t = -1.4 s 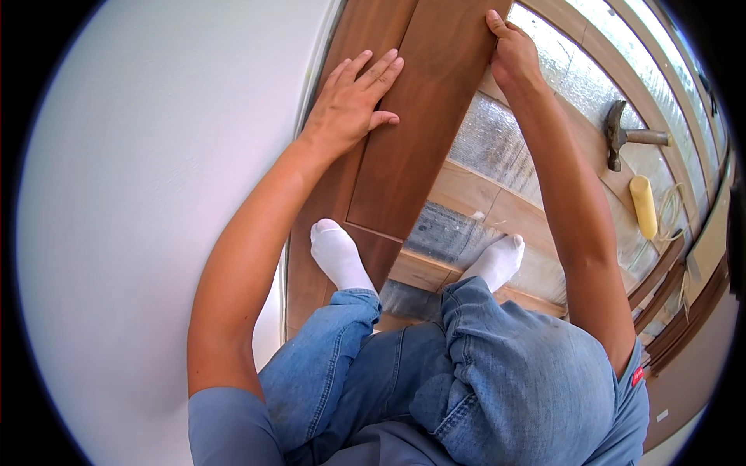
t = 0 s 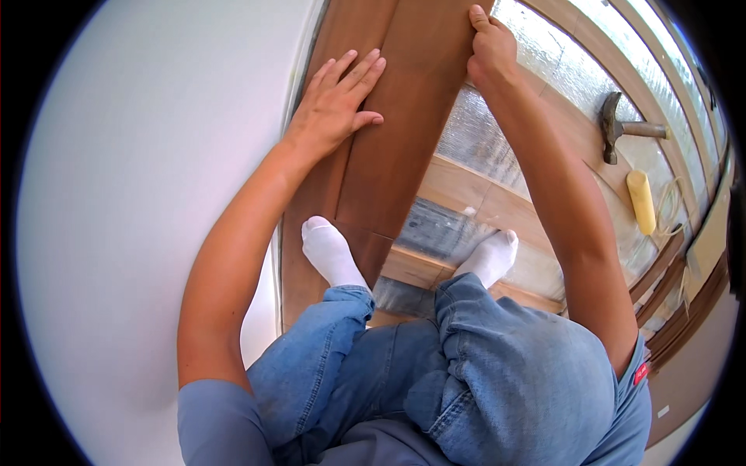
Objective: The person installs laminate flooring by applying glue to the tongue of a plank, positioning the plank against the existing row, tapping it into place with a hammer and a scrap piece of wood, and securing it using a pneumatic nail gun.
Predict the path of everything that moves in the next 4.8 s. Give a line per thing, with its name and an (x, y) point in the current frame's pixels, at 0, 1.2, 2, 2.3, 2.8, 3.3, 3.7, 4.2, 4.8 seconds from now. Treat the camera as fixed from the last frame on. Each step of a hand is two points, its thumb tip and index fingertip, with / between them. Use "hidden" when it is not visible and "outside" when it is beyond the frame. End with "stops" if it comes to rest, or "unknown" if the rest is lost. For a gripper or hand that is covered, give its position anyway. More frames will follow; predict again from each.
brown laminate floor plank: (410, 105) (440, 4) (442, 1) (445, 0) outside (453, 2) (442, 5) (417, 78) (419, 88)
claw hammer with wooden handle: (629, 128) (641, 121) (535, 121) (533, 95) (517, 84) (519, 88) (516, 80) (527, 96) (531, 94)
left hand: (377, 115)/(385, 60) (458, 49)/(449, 13) (461, 45)/(448, 11) unknown
right hand: (473, 1)/(463, 3) (598, 84)/(597, 74) (536, 91)/(536, 101) (525, 61)/(526, 71) (511, 51)/(514, 61) (513, 57)/(514, 64) (509, 49)/(510, 61) (533, 61)/(514, 59) (534, 63)/(515, 60)

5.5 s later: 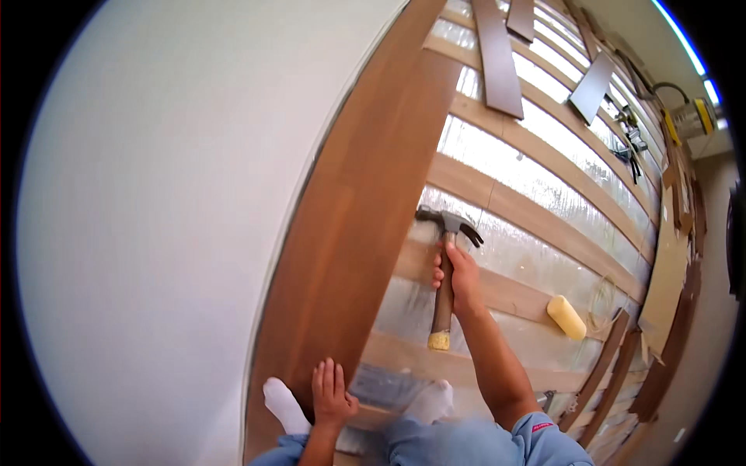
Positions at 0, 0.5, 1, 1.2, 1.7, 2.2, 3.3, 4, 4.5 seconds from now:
brown laminate floor plank: (382, 216) (379, 209) (365, 219) (363, 221) (359, 217) (361, 213) (348, 195) stops
claw hammer with wooden handle: (446, 268) (444, 251) (459, 274) (467, 284) (444, 259) (442, 254) (497, 295) (492, 288) (492, 288)
silver pneumatic nail gun: hidden (543, 409) (543, 409) (543, 409) (543, 409) (543, 409) (543, 409) (525, 412) (566, 294)
left hand: (346, 393)/(338, 366) (343, 393)/(334, 366) (358, 348)/(348, 323) (358, 291)/(346, 263) (357, 268)/(343, 239) (356, 267)/(344, 238) (352, 268)/(347, 239) (386, 193)/(381, 164) (415, 132)/(415, 113)
right hand: (450, 242)/(444, 249) (447, 223)/(443, 230) (451, 254)/(454, 257) (458, 262)/(458, 269) (436, 236)/(438, 241) (436, 227)/(439, 234) (488, 287)/(492, 287) (512, 423)/(539, 408) (567, 302)/(565, 305)

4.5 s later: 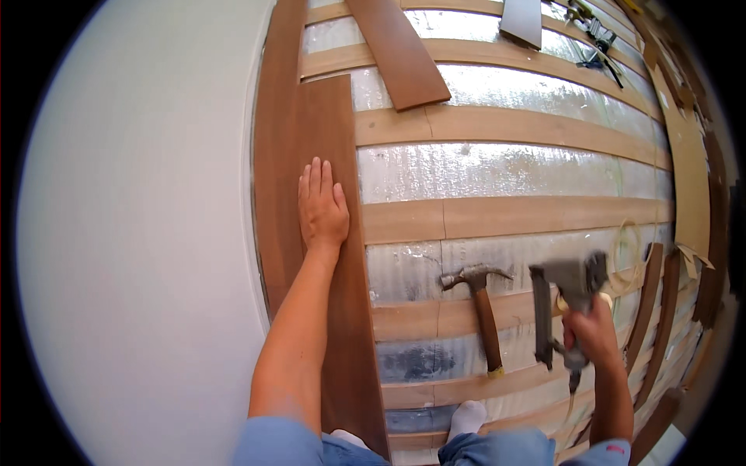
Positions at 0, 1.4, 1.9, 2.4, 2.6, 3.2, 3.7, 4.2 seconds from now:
silver pneumatic nail gun: (569, 303) (535, 153) (411, 151) (364, 120) (366, 121) (362, 117) (363, 133) (365, 199)
left hand: (337, 184)/(327, 161) (357, 71)/(349, 54) (352, 70)/(348, 54) (348, 70)/(347, 53) (349, 73)/(348, 53) (349, 72)/(348, 53) stops
right hand: (570, 313)/(570, 315) (532, 151)/(535, 157) (431, 146)/(418, 151) (365, 122)/(359, 129) (369, 120)/(362, 126) (362, 116)/(358, 125) (364, 130)/(361, 137) (373, 196)/(366, 195)

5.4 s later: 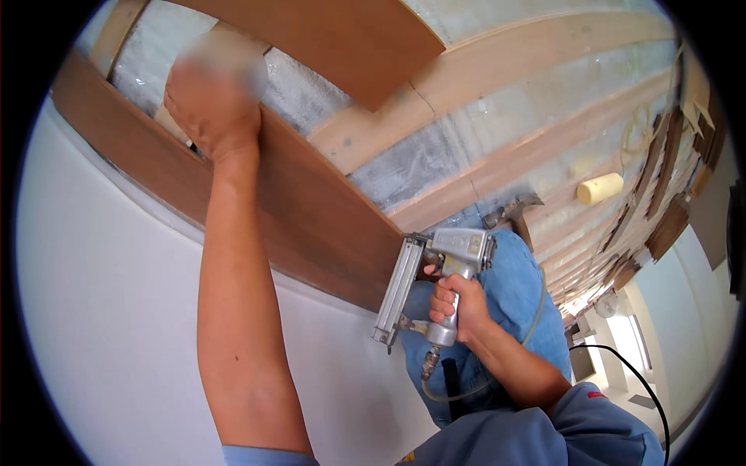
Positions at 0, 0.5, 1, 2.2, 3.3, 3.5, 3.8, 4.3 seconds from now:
left hand: (212, 71)/(192, 54) (208, 80)/(183, 63) (264, 143)/(212, 159) (348, 158)/(313, 154) (353, 158)/(315, 154) unknown
right hand: (443, 281)/(435, 274) (447, 278)/(428, 265) (456, 271)/(440, 256) (446, 274)/(436, 260) (447, 272)/(438, 263) stops

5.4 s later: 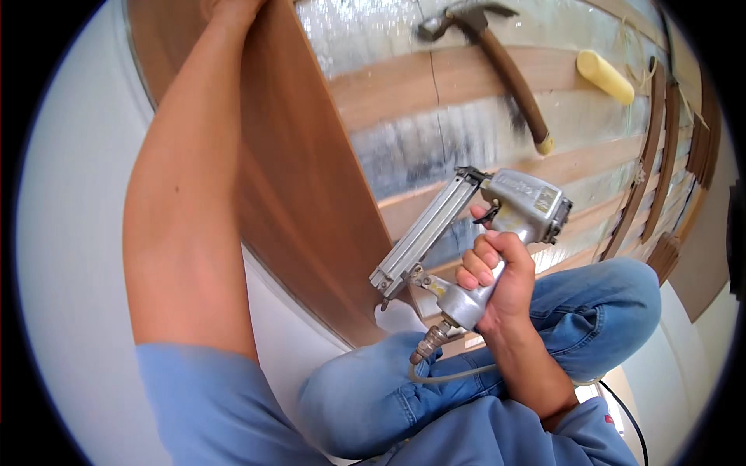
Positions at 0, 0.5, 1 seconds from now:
silver pneumatic nail gun: (478, 239) (468, 274) (446, 270)
left hand: outside (361, 35)/(309, 3) (339, 38)/(301, 5)
right hand: (495, 231)/(478, 208) (482, 268)/(472, 256) (463, 266)/(447, 253)

